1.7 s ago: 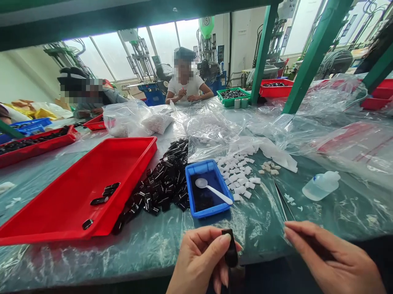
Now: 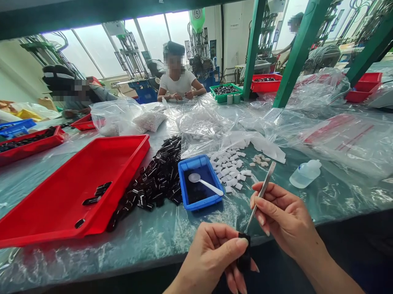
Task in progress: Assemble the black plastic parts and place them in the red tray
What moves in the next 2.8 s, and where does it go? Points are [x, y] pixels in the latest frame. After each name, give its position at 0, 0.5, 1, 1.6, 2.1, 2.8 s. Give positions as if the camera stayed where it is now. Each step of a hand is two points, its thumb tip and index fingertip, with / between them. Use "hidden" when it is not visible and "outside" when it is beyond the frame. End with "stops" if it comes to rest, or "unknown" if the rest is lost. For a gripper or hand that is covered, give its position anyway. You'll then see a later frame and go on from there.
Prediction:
metal tweezers: [260, 197] [253, 201] [249, 201] stops
left hand: [249, 235]/[245, 252] [250, 234]/[253, 253] [250, 234]/[255, 255] [249, 235]/[254, 254] stops
right hand: [253, 199]/[251, 190] [246, 206]/[242, 201] [243, 209]/[239, 204] [242, 206]/[239, 202] [241, 210]/[239, 205] [240, 208]/[237, 203]

